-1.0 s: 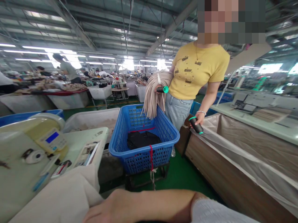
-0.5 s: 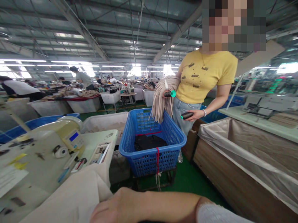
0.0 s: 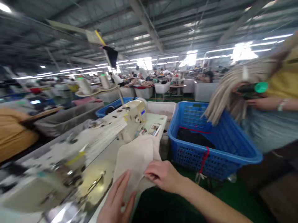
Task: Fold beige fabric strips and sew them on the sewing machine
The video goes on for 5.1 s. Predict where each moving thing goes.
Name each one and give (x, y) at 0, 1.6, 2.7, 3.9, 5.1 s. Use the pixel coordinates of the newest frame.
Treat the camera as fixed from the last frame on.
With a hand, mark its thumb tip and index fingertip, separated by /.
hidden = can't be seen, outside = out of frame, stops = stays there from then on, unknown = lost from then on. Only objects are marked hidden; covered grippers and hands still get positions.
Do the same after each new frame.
beige fabric piece: (135, 162) outside outside outside outside
small metal thread snips: hidden outside outside (114, 215) (116, 214)
right hand: (146, 176)/(144, 178) outside outside outside outside/(108, 220)

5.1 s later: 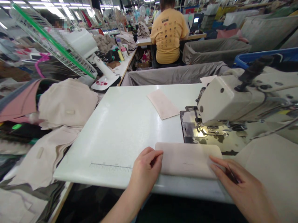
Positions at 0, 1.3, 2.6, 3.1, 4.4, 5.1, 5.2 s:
beige fabric piece: (188, 160) (184, 157) (185, 148) (190, 133) (189, 128) (191, 119) (190, 116)
small metal thread snips: (230, 174) (232, 168) (213, 161) (206, 162) (201, 153) (202, 150) (201, 147)
left hand: (159, 155)/(165, 155) (162, 153)/(161, 153) (166, 138)/(165, 132) (190, 124)/(193, 117) (191, 121)/(195, 114) (200, 149)/(200, 147) (200, 143)/(200, 143)
right hand: (213, 167)/(211, 160) (219, 159)/(214, 161) (208, 158)/(208, 156) (201, 158)/(200, 155) (200, 151)/(200, 151) (202, 150)/(197, 141) (202, 147)/(196, 138)

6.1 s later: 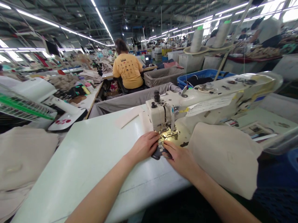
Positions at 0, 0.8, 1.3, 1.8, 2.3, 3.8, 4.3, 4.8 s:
beige fabric piece: (147, 124) (147, 123) (146, 122) (144, 157) (145, 157) (141, 156) (139, 143) (137, 138)
small metal thread snips: (167, 155) (166, 155) (166, 154) (172, 157) (171, 160) (171, 160) (167, 149) (168, 156)
left hand: (157, 143)/(162, 138) (157, 143)/(161, 137) (157, 142)/(159, 135) (158, 150)/(163, 145) (159, 148)/(163, 143) (166, 163)/(168, 154) (163, 149)/(162, 146) (160, 141)/(161, 138)
right hand: (166, 154)/(162, 146) (166, 154)/(162, 146) (166, 153)/(162, 146) (174, 156)/(164, 147) (169, 156)/(165, 153) (173, 160)/(165, 152) (168, 149)/(161, 143) (168, 156)/(163, 149)

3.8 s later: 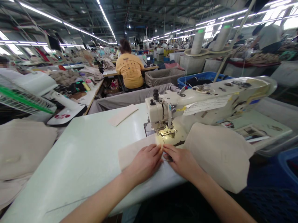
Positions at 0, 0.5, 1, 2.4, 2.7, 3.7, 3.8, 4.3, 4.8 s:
beige fabric piece: (138, 152) (136, 140) (135, 135) (133, 145) (135, 149) (139, 154) (137, 152) (138, 148) (138, 148)
small metal thread snips: (167, 157) (164, 147) (165, 154) (167, 150) (168, 150) (171, 162) (170, 162) (169, 157) (168, 156)
left hand: (162, 160)/(164, 152) (160, 146)/(159, 144) (157, 139)/(158, 136) (156, 150)/(159, 142) (152, 155)/(159, 152) (150, 152)/(154, 147) (159, 153)/(161, 145) (160, 148)/(161, 141) (160, 147)/(161, 140)
right hand: (169, 158)/(161, 149) (165, 147)/(159, 141) (164, 153)/(160, 146) (167, 149)/(164, 146) (168, 150)/(165, 147) (177, 162)/(165, 159) (176, 162)/(164, 158) (174, 157)/(162, 151) (174, 156)/(163, 152)

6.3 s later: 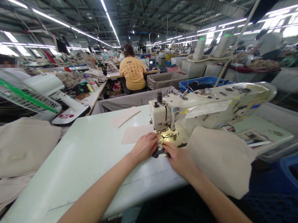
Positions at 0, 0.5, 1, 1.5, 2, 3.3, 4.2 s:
beige fabric piece: (138, 134) (138, 133) (138, 133) (138, 132) (159, 171) (164, 167) (158, 147)
small metal thread snips: (167, 154) (166, 155) (166, 155) (165, 154) (166, 154) (169, 157) (171, 149)
left hand: (157, 143)/(162, 140) (158, 142)/(161, 138) (157, 142)/(161, 138) (156, 143)/(158, 135) (154, 145)/(156, 145) (163, 159)/(166, 155) (157, 148)/(160, 145)
right hand: (169, 154)/(161, 147) (168, 153)/(161, 147) (171, 156)/(161, 147) (170, 155)/(161, 146) (169, 155)/(161, 148) (170, 158)/(165, 153) (172, 149)/(167, 145)

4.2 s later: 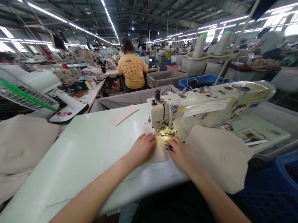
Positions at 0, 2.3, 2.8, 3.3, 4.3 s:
beige fabric piece: (156, 145) (145, 146) (145, 146) (145, 146) hidden
small metal thread snips: (169, 147) (171, 149) (171, 149) (172, 149) (195, 167)
right hand: (169, 147)/(165, 143) (172, 150)/(168, 146) (172, 150)/(167, 146) (172, 150)/(168, 147) (189, 173)/(187, 152)

